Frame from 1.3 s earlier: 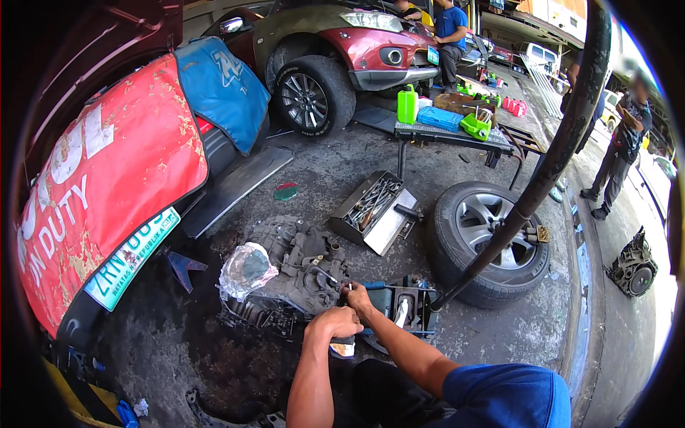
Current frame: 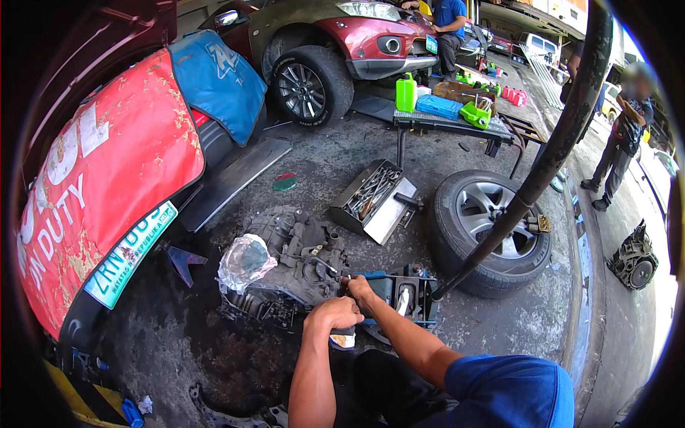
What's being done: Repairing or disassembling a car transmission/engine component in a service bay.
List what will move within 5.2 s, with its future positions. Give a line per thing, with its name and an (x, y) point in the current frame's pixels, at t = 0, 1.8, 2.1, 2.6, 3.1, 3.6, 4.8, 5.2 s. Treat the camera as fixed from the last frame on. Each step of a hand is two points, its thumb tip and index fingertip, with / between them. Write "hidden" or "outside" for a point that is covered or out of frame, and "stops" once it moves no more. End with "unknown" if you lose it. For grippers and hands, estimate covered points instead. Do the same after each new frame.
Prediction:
black and white part with tan stains: hidden (347, 335) (350, 335) (357, 333) (364, 331) (371, 329) (349, 329) (327, 317)
slim metal bolt: (347, 279) (354, 274) (355, 277) hidden hidden hidden (363, 300) (354, 284)
right hand: (341, 278)/(340, 281) (347, 271)/(346, 277) (347, 274)/(348, 279) (284, 317)/(290, 320) (244, 358)/(253, 362) (344, 274)/(343, 281) (364, 299)/(361, 305) (345, 264)/(342, 267)

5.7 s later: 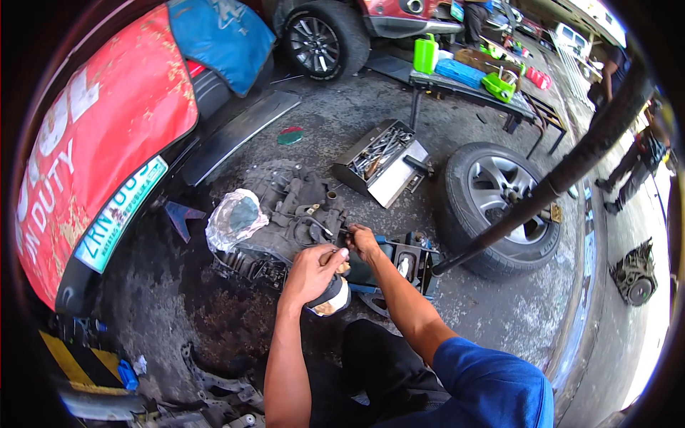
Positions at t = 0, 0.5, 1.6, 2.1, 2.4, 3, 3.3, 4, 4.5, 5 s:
black and white part with tan stains: (331, 297) (335, 294) (335, 295) (337, 296) (335, 297) (304, 264) (279, 254) (308, 267) (356, 314) (357, 318)
slim metal bolt: (346, 231) (351, 232) (354, 230) (358, 229) (356, 229) (372, 235) (352, 230) (355, 229) (350, 229) (349, 231)
left hand: (346, 251)/(340, 258) (358, 249)/(349, 252) (358, 253)/(347, 260) (360, 255)/(348, 262) (360, 257)/(348, 262) (296, 215)/(304, 222) (250, 211)/(266, 211) (296, 221)/(307, 226) (390, 282)/(377, 286) (388, 292)/(376, 291)
right hand: (351, 226)/(347, 226) (357, 221)/(352, 226) (357, 223)/(353, 224) (358, 223)/(356, 228) (360, 223)/(357, 226) (380, 220)/(376, 228) (348, 226)/(347, 229) stops

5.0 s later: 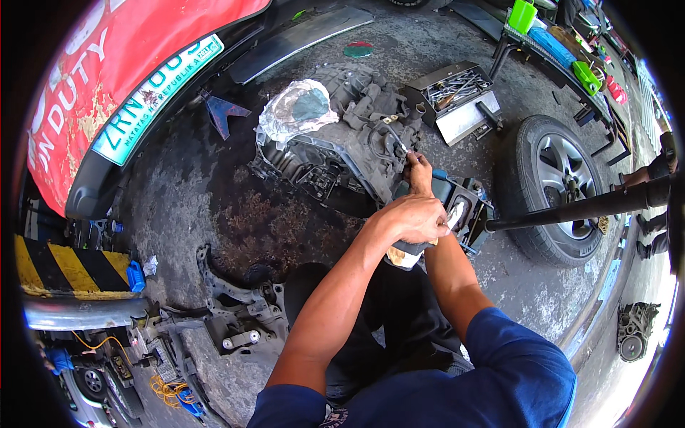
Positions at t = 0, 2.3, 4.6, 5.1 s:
right hand: (411, 150)/(410, 155) (423, 147)/(423, 147) (411, 152)/(413, 160) (406, 153)/(409, 159)

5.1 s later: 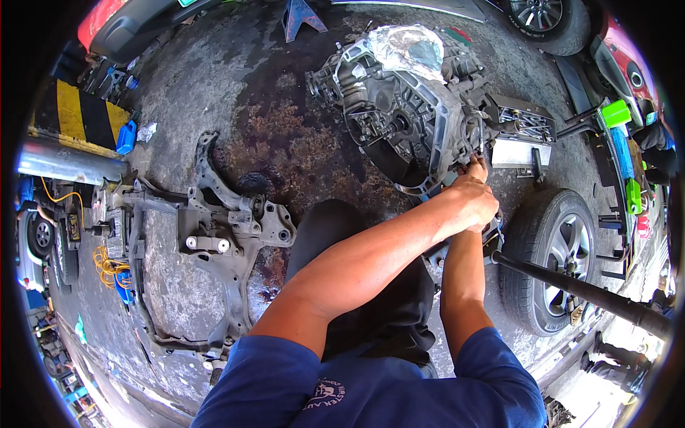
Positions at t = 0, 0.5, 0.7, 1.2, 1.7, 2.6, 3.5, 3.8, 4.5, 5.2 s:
black and white part with tan stains: hidden (452, 238) (456, 238) (458, 228) (436, 142) (440, 142) (446, 132) (452, 141) stops
slim metal bolt: hidden hidden hidden (489, 202) (467, 201) (464, 147) (464, 150) (471, 156) (465, 150) (471, 154)
right hand: (462, 148)/(461, 154) (480, 153)/(479, 157) (493, 171)/(490, 174) (489, 209)/(490, 202) (464, 198)/(467, 190) (474, 145)/(465, 156) stops

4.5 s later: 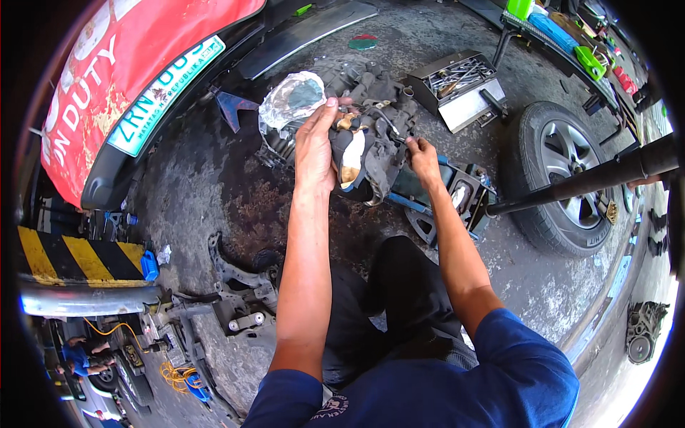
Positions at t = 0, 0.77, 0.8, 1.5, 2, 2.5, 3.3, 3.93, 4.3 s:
black and white part with tan stains: (349, 154) (348, 153) (345, 153) (351, 152) (369, 152) (379, 149) (386, 237) (379, 238) (380, 228)
left hand: (333, 99)/(351, 102) (330, 99)/(347, 102) (328, 99)/(346, 103) (331, 98)/(348, 101) (353, 98)/(369, 102) (357, 94)/(373, 96) (428, 200)/(420, 209) (423, 212)/(411, 216) (415, 197)/(404, 200)
right hand: (406, 140)/(405, 141) (409, 136)/(407, 143) (409, 136)/(405, 143) (410, 138)/(409, 140) (417, 135)/(415, 137) (425, 130)/(418, 132) (408, 136)/(404, 141) (396, 137)/(395, 140) (402, 142)/(400, 143)

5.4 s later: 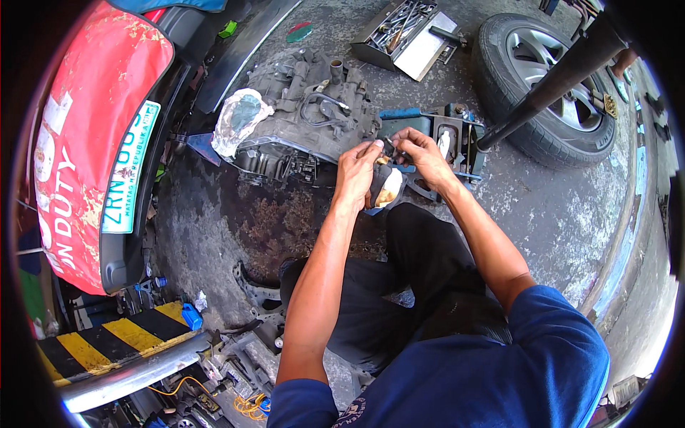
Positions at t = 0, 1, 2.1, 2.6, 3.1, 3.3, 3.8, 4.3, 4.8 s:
black and white part with tan stains: (385, 185) (387, 175) (404, 183) (403, 189) (399, 203) (402, 203) (395, 203) (379, 172) (393, 182)
slim metal bolt: (394, 143) (340, 67) (419, 129) (411, 141) (272, 64) (277, 61) (294, 55) (315, 48) (410, 129)
left hand: (380, 141)/(383, 145) (375, 131)/(380, 135) (406, 135)/(412, 140) (402, 138)/(407, 141) (413, 155)/(409, 156) (413, 151)/(409, 152) (407, 149)/(401, 152) (368, 120)/(381, 128) (391, 132)/(407, 135)
right hand: (399, 142)/(394, 143) (324, 73)/(331, 68) (422, 129)/(420, 135) (413, 145)/(413, 146) (277, 69)/(279, 65) (277, 74)/(277, 72) (285, 78)/(281, 78) (310, 61)/(311, 52) (409, 139)/(403, 132)

